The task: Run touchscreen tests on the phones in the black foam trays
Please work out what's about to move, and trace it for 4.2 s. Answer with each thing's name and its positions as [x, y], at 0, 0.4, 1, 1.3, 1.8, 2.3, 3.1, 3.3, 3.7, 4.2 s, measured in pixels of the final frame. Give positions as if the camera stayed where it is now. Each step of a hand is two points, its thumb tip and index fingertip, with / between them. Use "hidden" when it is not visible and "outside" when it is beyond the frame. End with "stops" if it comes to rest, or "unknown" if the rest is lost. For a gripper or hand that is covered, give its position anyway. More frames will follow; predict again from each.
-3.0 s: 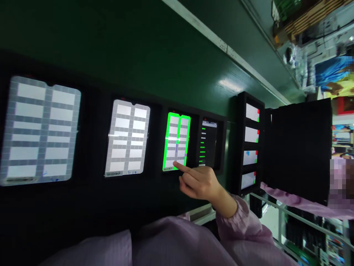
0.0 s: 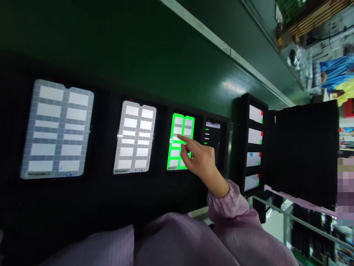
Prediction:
right hand: [184, 144]/[178, 147] [196, 137]/[188, 139] [191, 130]/[184, 139] [180, 128]/[173, 139] [141, 112]/[138, 110] [117, 108]/[120, 103] [105, 194]/[120, 190] [107, 196]/[121, 194] [132, 188]/[140, 195] [149, 182]/[153, 191]

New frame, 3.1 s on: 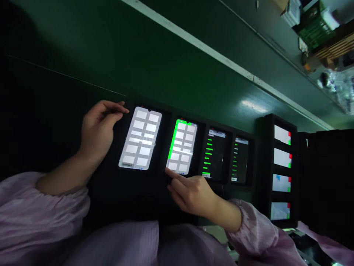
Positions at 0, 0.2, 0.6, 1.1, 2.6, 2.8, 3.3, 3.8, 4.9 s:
right hand: [169, 186]/[171, 188] [169, 188]/[171, 190] [184, 187]/[185, 195] [195, 184]/[194, 193] [192, 132]/[187, 126] [187, 134]/[182, 129] [187, 158]/[182, 155] [188, 143]/[184, 138] [173, 177]/[174, 179]

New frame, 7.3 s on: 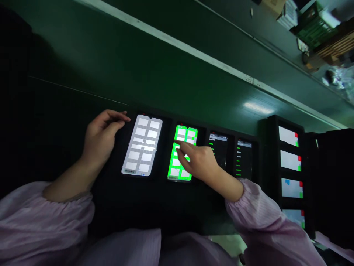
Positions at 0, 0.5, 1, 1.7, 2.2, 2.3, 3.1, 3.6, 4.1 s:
right hand: [177, 149]/[175, 148] [197, 146]/[191, 144] [198, 150]/[192, 149] [200, 155]/[197, 164] [157, 129]/[156, 132] [155, 126]/[155, 127] [131, 135]/[138, 137] [120, 178]/[131, 179] [125, 188]/[134, 191]

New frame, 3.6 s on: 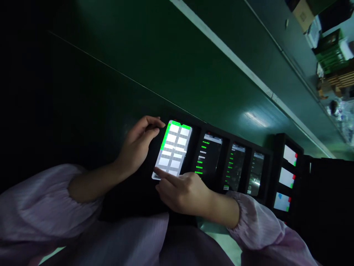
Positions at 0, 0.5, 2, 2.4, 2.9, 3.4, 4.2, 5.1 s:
right hand: [158, 187]/[161, 186] [159, 196]/[162, 197] [192, 148]/[189, 150] [192, 138]/[188, 137] [181, 144]/[179, 144] [170, 193]/[174, 197] [162, 184]/[165, 185] [173, 174]/[175, 175]

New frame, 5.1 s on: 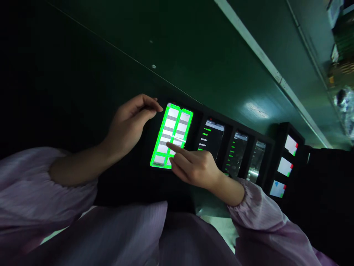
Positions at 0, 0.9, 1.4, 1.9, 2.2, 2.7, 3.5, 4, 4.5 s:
left hand: [155, 108]/[159, 110] [155, 110]/[160, 111] [156, 108]/[159, 110] [156, 111]/[159, 110] [156, 111]/[160, 110] [156, 111]/[160, 110] [155, 110]/[159, 108] [161, 133]/[163, 87] [162, 149]/[166, 92]
right hand: [171, 160]/[173, 161] [188, 148]/[190, 155] [162, 145]/[165, 147] [173, 158]/[177, 163] [188, 139]/[189, 147] [174, 132]/[173, 136] [198, 133]/[194, 140] [201, 162]/[201, 177] [224, 163]/[220, 174]

